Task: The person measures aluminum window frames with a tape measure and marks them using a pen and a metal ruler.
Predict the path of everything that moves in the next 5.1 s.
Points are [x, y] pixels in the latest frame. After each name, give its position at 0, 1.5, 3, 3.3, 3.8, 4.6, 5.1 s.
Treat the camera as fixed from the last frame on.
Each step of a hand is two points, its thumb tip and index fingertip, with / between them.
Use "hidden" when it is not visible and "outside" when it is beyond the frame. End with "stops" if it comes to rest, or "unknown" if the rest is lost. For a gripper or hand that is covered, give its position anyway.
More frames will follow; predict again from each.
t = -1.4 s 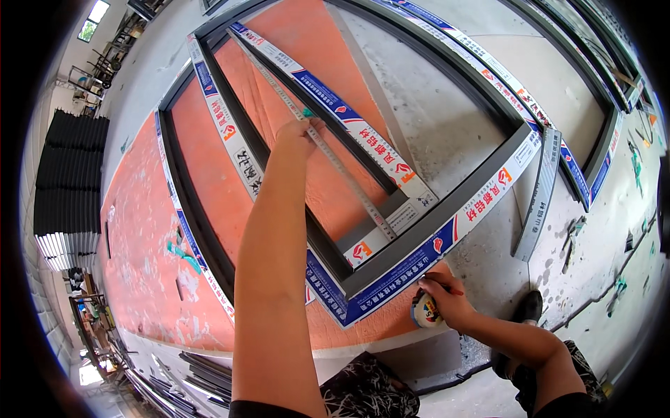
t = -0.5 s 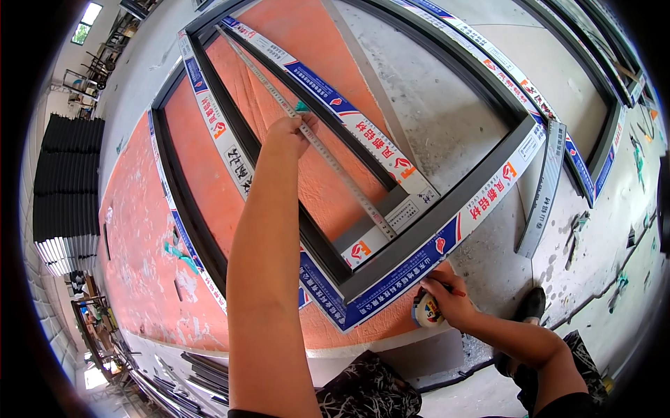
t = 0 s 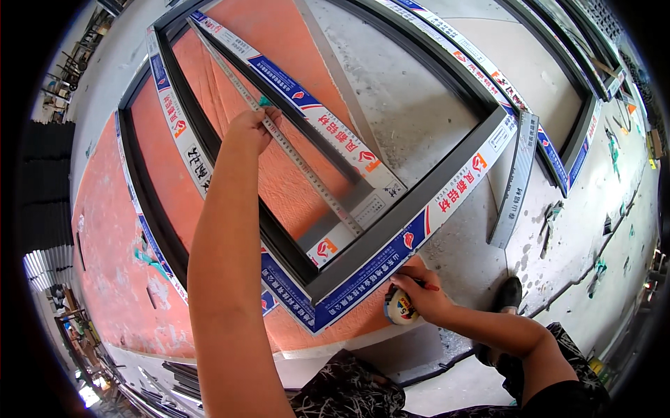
tape measure with white and yellow case: [400, 306] [400, 301] [406, 299] [415, 290] [420, 292] [432, 292] [433, 293]
red and black marker pen: [419, 282] [416, 273] [430, 274] [439, 264] [444, 264] [456, 261] [457, 261]
left hand: [260, 109]/[269, 108] [270, 127]/[261, 131] [419, 253]/[401, 200] stops
right hand: [395, 277]/[388, 276] [395, 272]/[389, 270] [402, 270]/[397, 271] [411, 260]/[405, 262] [415, 261]/[407, 262] [427, 257]/[419, 258] [427, 258]/[419, 258]

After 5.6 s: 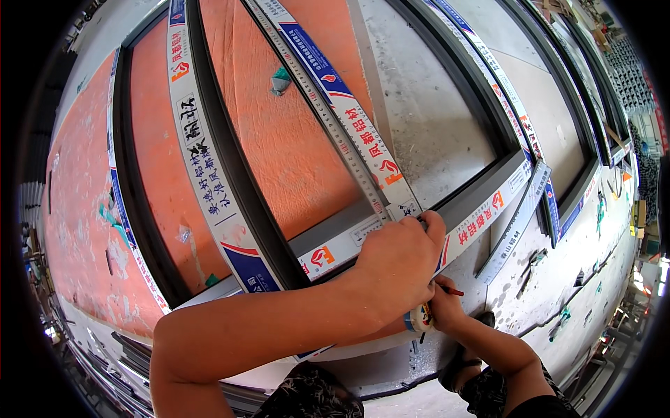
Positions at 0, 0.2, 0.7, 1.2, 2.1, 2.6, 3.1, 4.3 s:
tape measure with white and yellow case: [419, 317] [419, 317] [417, 315] [416, 315] [412, 314] [399, 299] [549, 359] hidden
red and black marker pen: [449, 289] [449, 289] [446, 289] [444, 290] [443, 288] [407, 268] hidden [448, 295]
short gray aluminum strip (ruler): [518, 225] [518, 225] [518, 225] [518, 225] [518, 225] [518, 225] [518, 225] [507, 233]
aluminum window frame with printed film: [438, 238] [437, 238] [436, 238] [431, 255] [431, 255] [416, 229] [415, 217] [409, 231]
left hand: [424, 282]/[421, 221] [423, 282]/[420, 221] [428, 282]/[423, 223] [355, 192]/[363, 184] [360, 196]/[361, 189] [386, 303]/[373, 246] [365, 319]/[352, 244] [358, 311]/[339, 264]
right hand: [422, 281]/[412, 279] [423, 281]/[414, 280] [420, 281]/[412, 282] [416, 283]/[411, 281] [412, 281]/[412, 277] [395, 270]/[389, 268] [527, 351]/[527, 354] [457, 313]/[455, 307]

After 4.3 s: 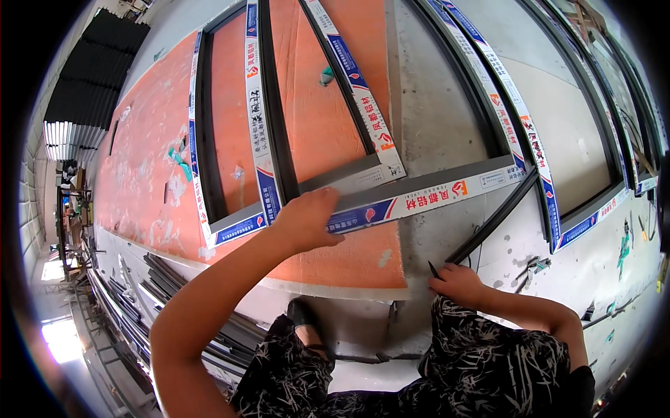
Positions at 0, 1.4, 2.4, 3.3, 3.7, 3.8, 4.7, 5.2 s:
red and black marker pen: [434, 272] [219, 222] [219, 223] [454, 248] [470, 252] [478, 246] [458, 245] [447, 261]
short gray aluminum strip (ruler): [494, 220] hidden hidden [493, 210] [493, 217] [498, 217] [464, 259] [458, 252]
left hand: [338, 238]/[334, 198] [327, 319]/[327, 313] [339, 320]/[336, 316] [308, 305]/[309, 301] [368, 311]/[369, 301] [374, 325]/[374, 315] [425, 247]/[426, 240] [401, 218]/[402, 182]
right hand: [440, 293]/[438, 285] [211, 227]/[214, 224] [211, 227]/[214, 226] [445, 273]/[437, 262] [476, 277]/[466, 261] [486, 267]/[476, 253] [459, 272]/[460, 266] [446, 281]/[446, 271]

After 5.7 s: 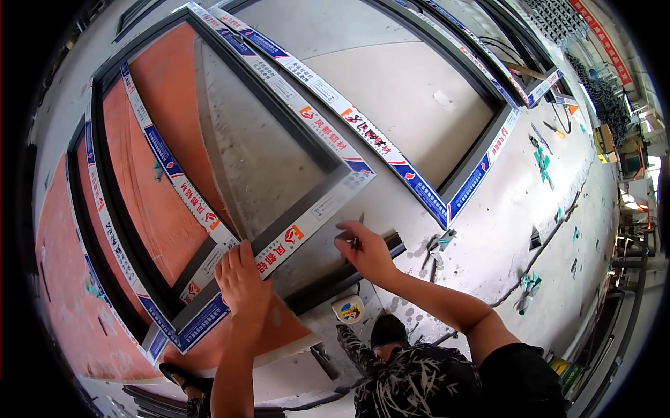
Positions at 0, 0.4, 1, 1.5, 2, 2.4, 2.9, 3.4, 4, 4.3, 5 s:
red and black marker pen: [354, 242] [336, 229] [275, 202] [285, 216] [391, 206] [415, 203] [401, 224] [392, 226] [325, 109] [311, 105] [319, 104]
short gray aluminum strip (ruler): [343, 276] [343, 276] [343, 276] [343, 276] [343, 276] [356, 271] [327, 256] [318, 271] [314, 262] stops
aluminum window frame with printed film: [272, 248] [262, 257] [196, 217] [201, 214] stops
left hand: [262, 273]/[246, 243] [259, 278]/[240, 251] [185, 242]/[164, 218] [202, 237]/[171, 209] [280, 290]/[266, 269] [334, 296]/[325, 274] [315, 276]/[309, 274] [306, 279]/[334, 286] [309, 277]/[319, 289] stops
right hand: [340, 242]/[342, 229] [325, 229]/[325, 224] [259, 204]/[258, 201] [273, 220]/[271, 207] [379, 201]/[374, 195] [402, 196]/[398, 189] [384, 222]/[382, 212] [390, 212]/[371, 209] [302, 112]/[304, 111] [290, 110]/[297, 113] [300, 109]/[303, 113]

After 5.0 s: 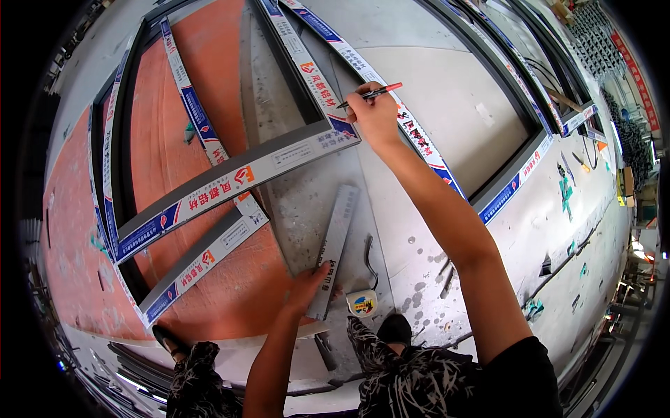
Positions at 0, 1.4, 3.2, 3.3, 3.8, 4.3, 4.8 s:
red and black marker pen: [371, 94] [386, 102] [317, 203] [305, 216] [266, 211] [260, 208] [269, 205]
right hand: [351, 95]/[354, 100] [363, 94]/[361, 98] [316, 203]/[314, 196] [306, 215]/[301, 208] [261, 217]/[264, 208] [255, 210]/[259, 205] [264, 211]/[265, 202]

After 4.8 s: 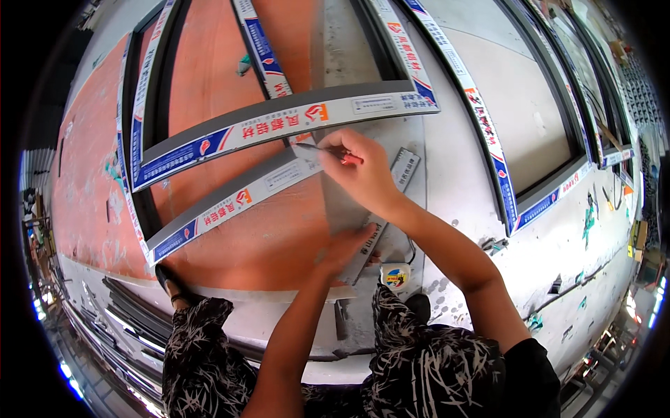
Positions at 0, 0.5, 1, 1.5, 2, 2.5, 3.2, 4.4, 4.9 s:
red and black marker pen: [333, 153] [476, 189] [465, 189] [431, 185] [425, 213] [418, 228] [551, 232] [467, 205] [408, 267]
short gray aluminum strip (ruler): [378, 220] [375, 216] [260, 262] [256, 324] [327, 268] [298, 274] [295, 269] [311, 278] [305, 282]
left hand: [373, 225]/[375, 242] [368, 229]/[369, 241] [226, 280]/[214, 278] [220, 349]/[215, 358] [291, 291]/[283, 293] [305, 283]/[290, 273] [300, 272]/[286, 274] [317, 281]/[305, 272] [317, 281]/[305, 273]
right hand: [326, 157]/[329, 148] [469, 195]/[468, 182] [461, 191]/[455, 175] [423, 191]/[421, 172] [404, 227]/[412, 209] [441, 245]/[425, 216] [546, 225]/[558, 220] [456, 222]/[471, 200] [398, 289]/[406, 267]

